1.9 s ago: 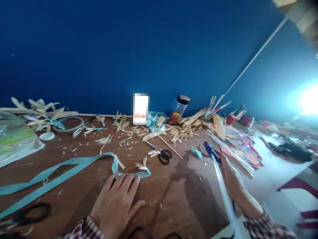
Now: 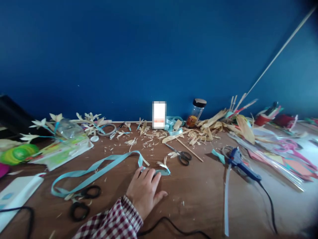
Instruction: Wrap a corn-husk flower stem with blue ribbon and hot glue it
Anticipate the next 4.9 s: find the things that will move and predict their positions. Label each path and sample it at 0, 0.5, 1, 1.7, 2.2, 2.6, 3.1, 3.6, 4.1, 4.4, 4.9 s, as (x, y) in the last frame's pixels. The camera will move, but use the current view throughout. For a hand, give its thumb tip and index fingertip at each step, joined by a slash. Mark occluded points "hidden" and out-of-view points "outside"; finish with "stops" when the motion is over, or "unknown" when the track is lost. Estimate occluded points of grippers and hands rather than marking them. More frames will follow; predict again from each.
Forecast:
corn-husk flower: (164, 164) (165, 166) (161, 167) (162, 163) (170, 158) (171, 161) (174, 163) (172, 164) (170, 165) (167, 163) (166, 160)
long light blue ribbon: (97, 175) (95, 175) (95, 176) (96, 175) (99, 175) (102, 173) (103, 174) (103, 174) (105, 173) stops
left hand: (165, 190)/(161, 173) (163, 187)/(160, 175) (162, 184)/(160, 176) (158, 175)/(159, 170) (172, 165)/(170, 167) (174, 169)/(169, 170) (175, 172)/(169, 174) (173, 175)/(173, 174) (172, 176)/(173, 175) (171, 174)/(171, 175) (171, 171)/(169, 173)

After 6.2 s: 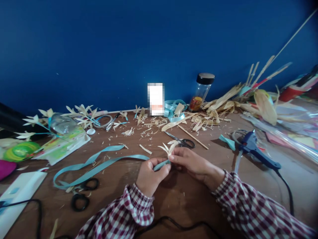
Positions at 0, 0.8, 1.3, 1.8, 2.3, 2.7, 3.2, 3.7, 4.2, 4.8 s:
left hand: (172, 165)/(169, 165) (168, 165)/(168, 167) (165, 167)/(166, 168) (169, 163)/(165, 164) (164, 161)/(164, 162) (163, 161)/(163, 163) (166, 163)/(165, 164) (168, 166)/(168, 166) (166, 164)/(166, 171) (164, 166)/(163, 171)
right hand: (168, 159)/(173, 163) (168, 159)/(173, 162) (167, 159)/(170, 161) (165, 156)/(168, 160) (164, 156)/(166, 159) (163, 155)/(166, 157) (165, 159)/(165, 161) (165, 159)/(168, 164) (168, 161)/(170, 164) (167, 164)/(170, 167)

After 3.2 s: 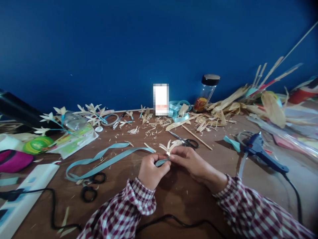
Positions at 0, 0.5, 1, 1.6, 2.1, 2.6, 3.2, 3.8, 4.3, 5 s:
corn-husk flower: (168, 149) (170, 151) (171, 153) (170, 152) (171, 151) (172, 152) (172, 150) (176, 146) (173, 151) (171, 154)
long light blue ribbon: (105, 165) (106, 166) (106, 165) (105, 163) (105, 164) (105, 164) (105, 164) (106, 163) (100, 171) (99, 172)
left hand: (170, 161)/(169, 161) (172, 164)/(172, 164) (170, 162)/(170, 168) (168, 164)/(167, 168) (166, 161)/(164, 166) (166, 161)/(164, 166) (166, 159)/(164, 165) (165, 159)/(163, 160) (163, 166)/(160, 169) (146, 166)/(144, 170)
right hand: (169, 157)/(169, 158) (170, 157)/(172, 161) (172, 159)/(174, 161) (171, 161)/(174, 165) (171, 162)/(171, 163) (171, 162)/(172, 166) (170, 163)/(174, 161) (172, 155)/(175, 154) (171, 160)/(174, 161) (170, 161)/(174, 160)

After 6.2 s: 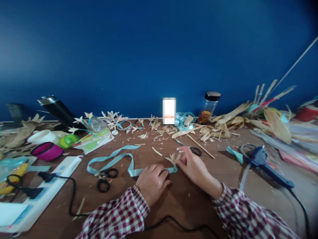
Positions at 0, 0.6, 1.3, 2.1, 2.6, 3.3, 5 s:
blue hot glue gun: (261, 161) (261, 161) (261, 161) (264, 158) (243, 160) (197, 170) (191, 165)
long light blue ribbon: (115, 160) (115, 159) (117, 157) (122, 155) (117, 159) (115, 159) (114, 160)
left hand: (168, 180)/(168, 175) (166, 178)/(168, 172) (166, 177)/(167, 170) stops
right hand: (178, 159)/(179, 151) (179, 158)/(177, 154) (189, 165)/(186, 159) (278, 169)/(274, 158) (247, 169)/(240, 168) (202, 179)/(198, 176) (197, 173)/(193, 163)

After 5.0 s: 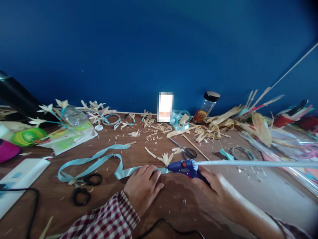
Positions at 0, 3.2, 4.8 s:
blue hot glue gun: (189, 169) (188, 173) (190, 177)
right hand: (196, 179)/(191, 167) (199, 190)/(191, 189) (196, 181)/(201, 197)

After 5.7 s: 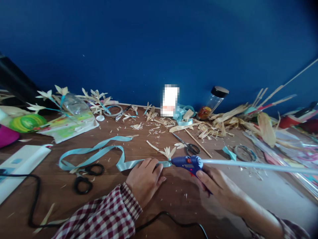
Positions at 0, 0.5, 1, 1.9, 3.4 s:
blue hot glue gun: (193, 166) (192, 164) (193, 167) hidden (250, 163)

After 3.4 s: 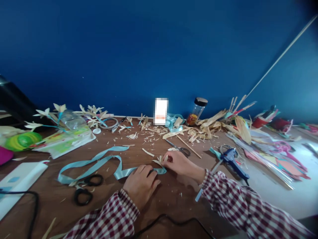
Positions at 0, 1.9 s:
corn-husk flower: (161, 162) (168, 155)
long light blue ribbon: (96, 166) (103, 161)
left hand: (157, 178)/(157, 175) (163, 171)/(160, 171)
right hand: (163, 163)/(165, 164) (168, 160)/(166, 152)

